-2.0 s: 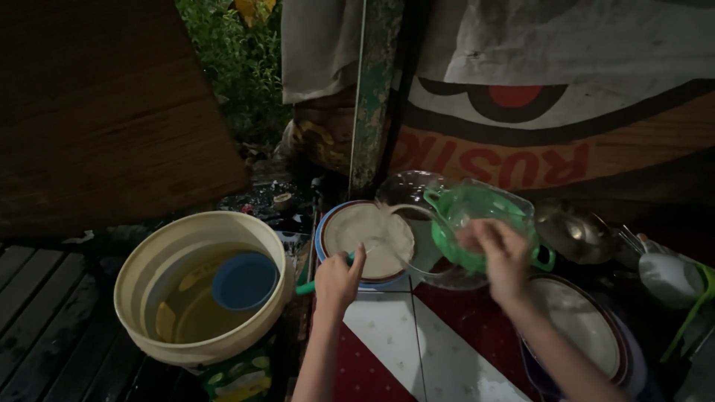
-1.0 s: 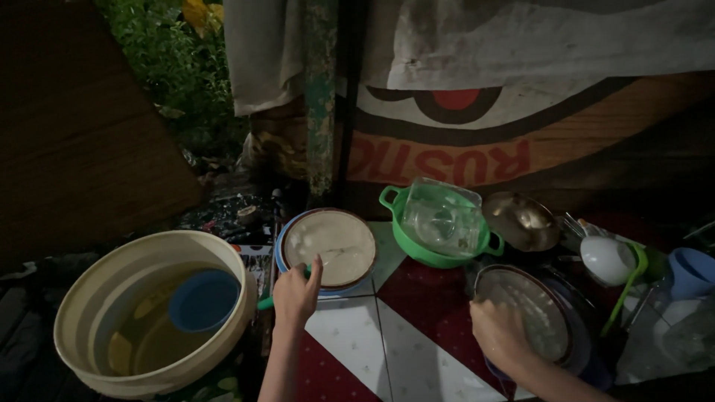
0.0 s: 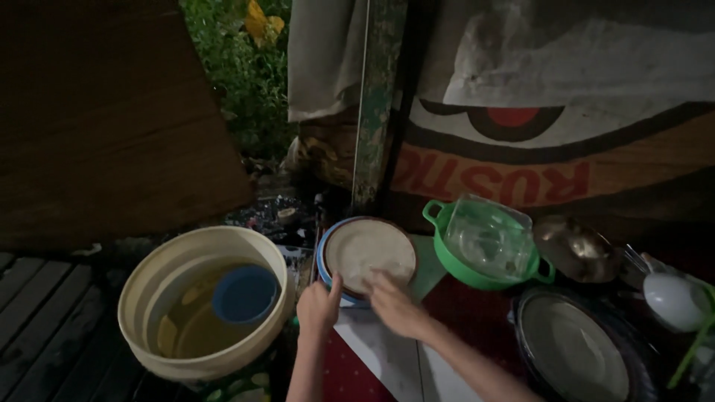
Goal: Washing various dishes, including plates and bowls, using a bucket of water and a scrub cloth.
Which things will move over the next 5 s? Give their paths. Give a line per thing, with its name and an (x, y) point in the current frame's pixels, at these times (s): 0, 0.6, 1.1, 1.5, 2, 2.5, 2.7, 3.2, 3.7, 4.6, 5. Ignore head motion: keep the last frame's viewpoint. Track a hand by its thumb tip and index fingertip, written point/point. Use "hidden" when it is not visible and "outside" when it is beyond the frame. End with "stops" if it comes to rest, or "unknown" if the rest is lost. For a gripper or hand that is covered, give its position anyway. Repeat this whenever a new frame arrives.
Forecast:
cream plate with brown rim: (370, 257) (366, 261) (379, 281) (380, 289) (394, 261) (390, 265) (388, 266) (391, 260) (395, 249) (405, 246) (397, 249)
green water hose: (297, 320) (288, 326) (291, 324) (291, 321) (296, 312) (307, 301) stops
left hand: (340, 274)/(329, 304) (334, 280)/(322, 308) (334, 276)/(323, 306) (335, 273)/(323, 305) (340, 262)/(335, 297) (360, 257)/(358, 287) (351, 250)/(352, 281) (366, 262)/(355, 289) (386, 278)/(364, 305) (378, 281)/(353, 309) (378, 280)/(354, 306)
right hand: (374, 296)/(366, 276) (352, 276)/(350, 270) (361, 308)/(364, 278) (391, 335)/(378, 327) (414, 273)/(420, 265) (412, 254)/(423, 252) (412, 256)/(420, 253) (414, 251)/(427, 249) (415, 243)/(439, 248) (412, 287)/(406, 284) (398, 288)/(403, 289)

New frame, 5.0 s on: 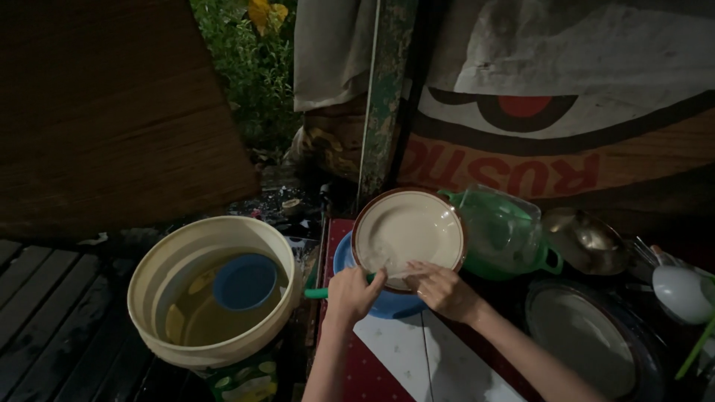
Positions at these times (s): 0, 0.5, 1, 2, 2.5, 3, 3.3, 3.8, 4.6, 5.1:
cream plate with brown rim: (409, 239) (412, 243) (404, 246) (429, 233) (542, 240) (572, 308) (587, 334) (592, 336) stops
blue plastic plate: (383, 276) (383, 276) (383, 276) (383, 276) (383, 276) (383, 276) (383, 276) (383, 276) (393, 268) (404, 253)
left hand: (386, 272)/(363, 297) (360, 249)/(353, 285) (377, 260)/(360, 287) (386, 263)/(365, 292) (393, 287)/(367, 302) (392, 292)/(365, 308) (392, 293)/(364, 308) (390, 292)/(363, 308) (345, 269)/(336, 299) (345, 263)/(341, 299)
right hand: (408, 279)/(413, 280) (412, 285)/(416, 287) (411, 283)/(404, 282) (451, 235)/(454, 236) (569, 241)/(568, 247) (571, 316)/(574, 324) (541, 326)/(547, 340) (518, 325)/(539, 333) (428, 308)/(421, 314) (437, 263)/(438, 256)

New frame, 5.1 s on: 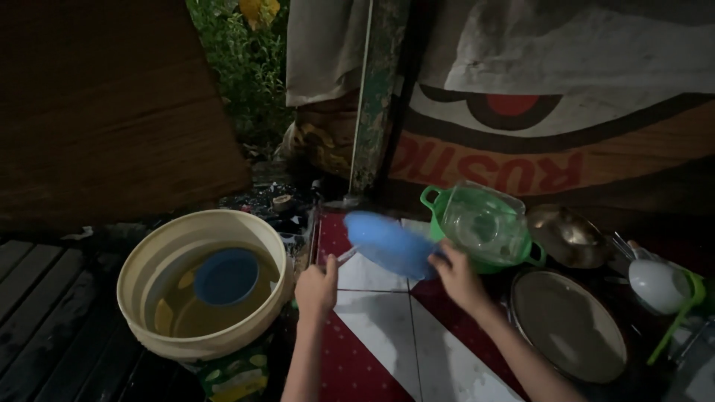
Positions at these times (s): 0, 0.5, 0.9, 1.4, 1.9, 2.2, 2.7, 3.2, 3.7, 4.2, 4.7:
blue plastic plate: (393, 246) (389, 248) (382, 250) (397, 264) (399, 258) (401, 260) (416, 248) (464, 243) (549, 282) (583, 324) (583, 324)
green colander holding a clear container: (483, 228) (483, 228) (483, 228) (483, 228) (483, 228) (483, 228) (483, 228) (483, 228) (483, 228) (483, 228) (456, 228)
left hand: (335, 256)/(331, 292) (348, 242)/(345, 277) (363, 247)/(356, 280) (370, 277)/(347, 294) (366, 266)/(346, 291) (353, 258)/(338, 285) (352, 248)/(344, 283) (351, 249)/(343, 281) (346, 257)/(331, 285) (344, 257)/(329, 284) (346, 257)/(336, 287)
right hand: (425, 256)/(427, 250) (425, 249)/(423, 252) (414, 257)/(420, 268) (394, 306)/(394, 301) (412, 286)/(408, 291) (438, 268)/(438, 274) (459, 246)/(459, 249) (517, 230)/(506, 232) (575, 279)/(563, 277) (488, 299)/(504, 276) (444, 273)/(432, 256)

